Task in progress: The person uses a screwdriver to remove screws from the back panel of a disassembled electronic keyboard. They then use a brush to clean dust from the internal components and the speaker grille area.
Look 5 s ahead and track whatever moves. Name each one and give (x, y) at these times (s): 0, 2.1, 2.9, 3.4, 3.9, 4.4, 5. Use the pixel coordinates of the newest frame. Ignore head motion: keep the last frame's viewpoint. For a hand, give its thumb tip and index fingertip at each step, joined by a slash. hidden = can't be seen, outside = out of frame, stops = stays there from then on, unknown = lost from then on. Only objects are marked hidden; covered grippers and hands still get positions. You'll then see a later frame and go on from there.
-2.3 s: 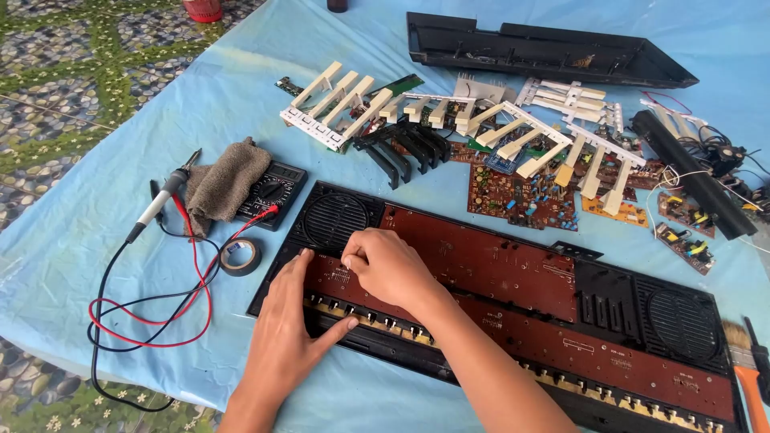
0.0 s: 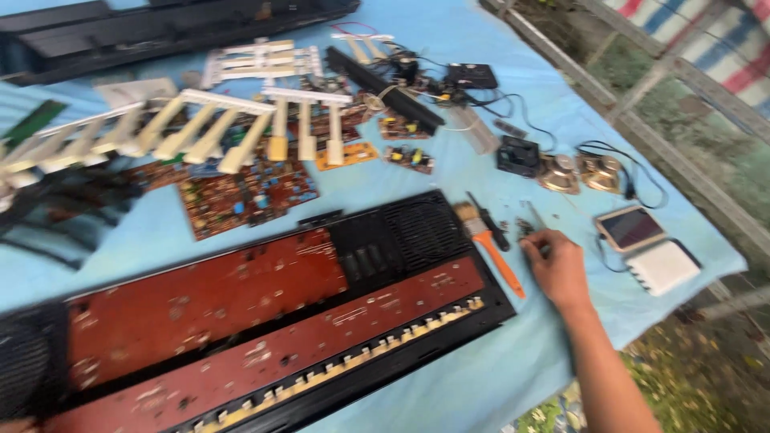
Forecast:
clear tester screwdriver with brass cap: (535, 218) (535, 218) (535, 218) (535, 218) (380, 284) outside outside
left hand: (102, 381)/(104, 375) outside outside/(13, 412) outside/(5, 415) outside outside outside
right hand: (525, 241)/(527, 241) (549, 368)/(542, 340) (522, 258)/(528, 246) unknown

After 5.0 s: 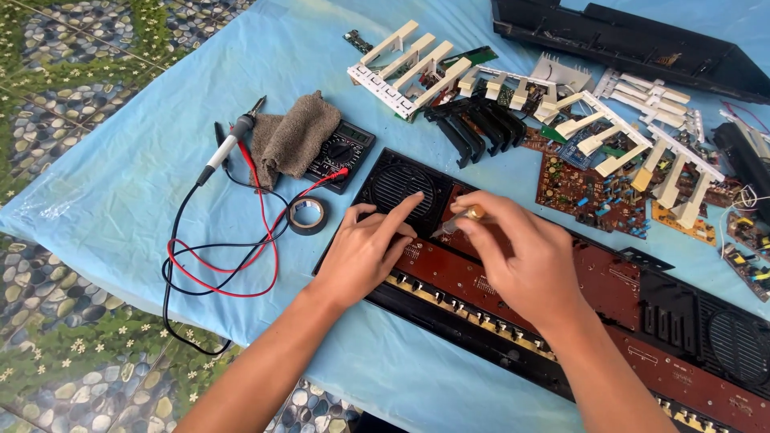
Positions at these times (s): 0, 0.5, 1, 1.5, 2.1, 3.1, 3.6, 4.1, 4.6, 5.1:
clear tester screwdriver with brass cap: (456, 224) (484, 222) (485, 223) (439, 226) (474, 220) (465, 235) (443, 237) (420, 240) stops
left hand: (406, 239)/(420, 199) (408, 236)/(432, 217) (402, 235)/(428, 211) (407, 235)/(432, 215) (405, 224)/(407, 219) (398, 211)/(396, 210) (392, 217)/(394, 216) (391, 223)/(391, 224) stops
right hand: (465, 222)/(457, 199) (497, 222)/(497, 201) (498, 224)/(498, 204) (437, 252)/(431, 230) (457, 237)/(447, 230) (454, 250)/(444, 247) (429, 262)/(429, 262) (426, 254)/(426, 249) (428, 248)/(432, 254) (420, 246)/(425, 246)

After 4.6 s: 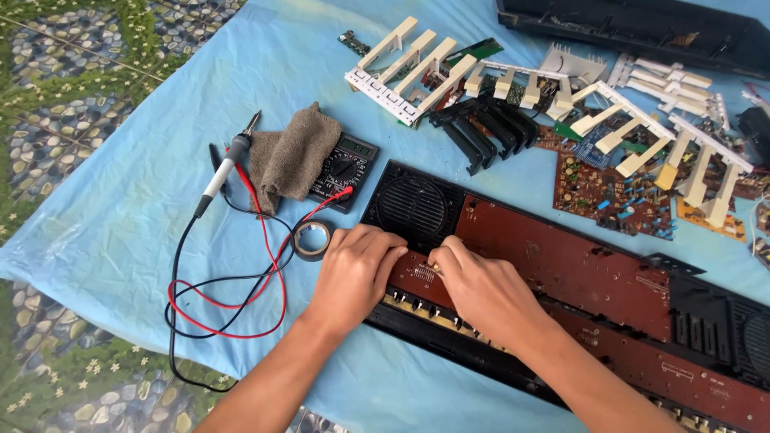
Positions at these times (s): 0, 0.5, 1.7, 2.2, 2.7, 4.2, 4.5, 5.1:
clear tester screwdriver with brass cap: (437, 267) (435, 265) (464, 259) (447, 280) hidden (449, 271) stops
left hand: (404, 247)/(403, 249) (409, 250)/(407, 250) (432, 270)/(425, 275) (431, 270)/(433, 269) stops
right hand: (444, 271)/(448, 276) (435, 270)/(441, 269) (472, 257)/(467, 241) (455, 296)/(455, 272) (441, 292)/(484, 288) (464, 272)/(478, 259) (459, 271)/(478, 264) (460, 268)/(471, 264)

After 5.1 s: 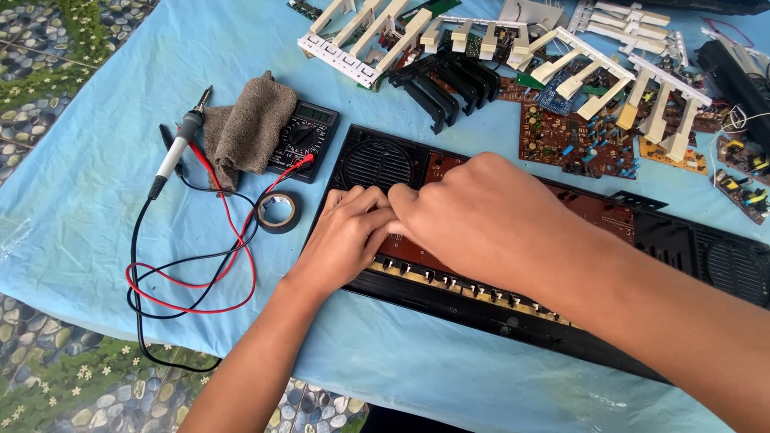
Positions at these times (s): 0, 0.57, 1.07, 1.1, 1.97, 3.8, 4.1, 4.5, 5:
clear tester screwdriver with brass cap: (415, 216) (416, 214) hidden hidden hidden hidden (741, 358) outside outside
left hand: (401, 224)/(400, 225) (405, 227)/(408, 217) (404, 225)/(407, 224) (405, 226)/(405, 227) (397, 228)/(396, 233) (471, 267)/(471, 274) (475, 271)/(472, 274) (604, 282)/(599, 282) (598, 263)/(583, 280)
right hand: (424, 214)/(434, 209) (473, 210)/(442, 215) (449, 207)/(437, 206) (442, 206)/(436, 206) (403, 226)/(430, 209) unknown

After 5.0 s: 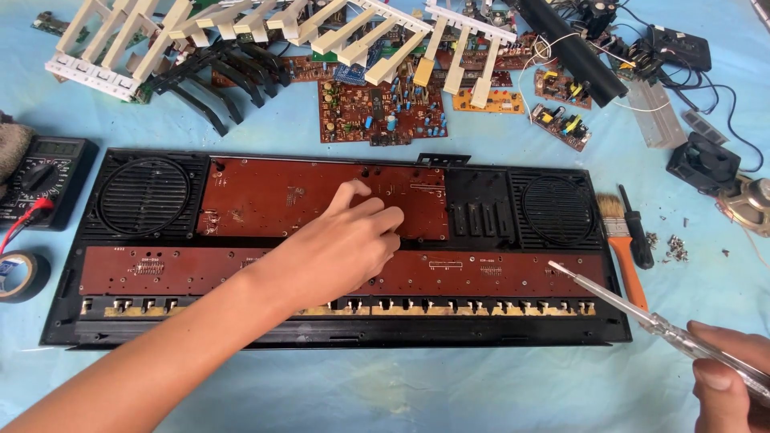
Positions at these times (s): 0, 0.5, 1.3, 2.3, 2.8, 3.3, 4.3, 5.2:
clear tester screwdriver with brass cap: (656, 324) (707, 343) (565, 349) (702, 256) (709, 235) (165, 232) (160, 226) (32, 159)
left hand: (379, 243)/(366, 266) (367, 245)/(371, 263) (552, 334)/(577, 330) (610, 273)/(562, 284) (168, 281)/(179, 200) (137, 348)/(95, 229) (155, 352)/(97, 223) (149, 354)/(123, 254)
right hand: (709, 356)/(691, 329) (703, 348)/(741, 335) (538, 335)/(528, 350) (686, 254)/(686, 249) (688, 244)/(694, 224) (147, 258)/(154, 249) (166, 253)/(186, 250) (12, 178)/(39, 173)

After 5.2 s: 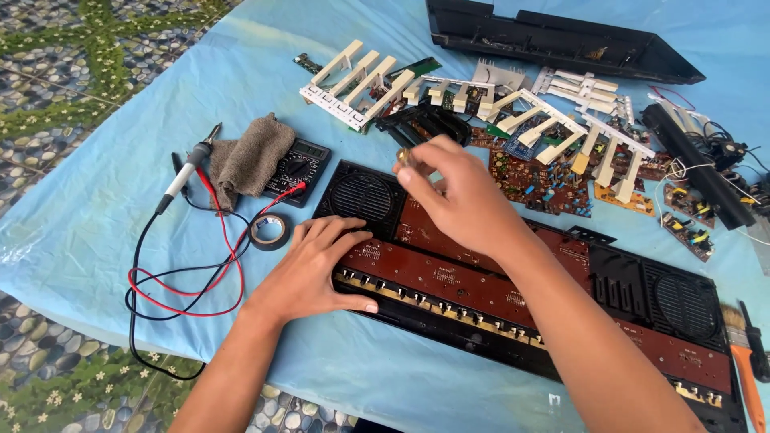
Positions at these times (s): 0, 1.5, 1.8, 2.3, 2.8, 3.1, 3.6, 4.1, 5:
clear tester screwdriver with brass cap: (409, 162) (397, 208) (394, 209) (400, 211) (385, 232) hidden hidden hidden (378, 228)
left hand: (380, 314)/(372, 236) (379, 306)/(375, 244) (379, 307)/(375, 244) (378, 307)/(374, 245) (378, 308)/(373, 245) (376, 308)/(376, 243) (375, 307)/(373, 239) (371, 291)/(371, 237) (363, 272)/(369, 238)
right hand: (403, 171)/(397, 171) (408, 206)/(391, 188) (404, 209)/(391, 195) (408, 210)/(404, 196) (384, 222)/(399, 207) (367, 227)/(398, 214) (378, 236)/(388, 212) (402, 226)/(384, 222) (378, 223)/(399, 209)

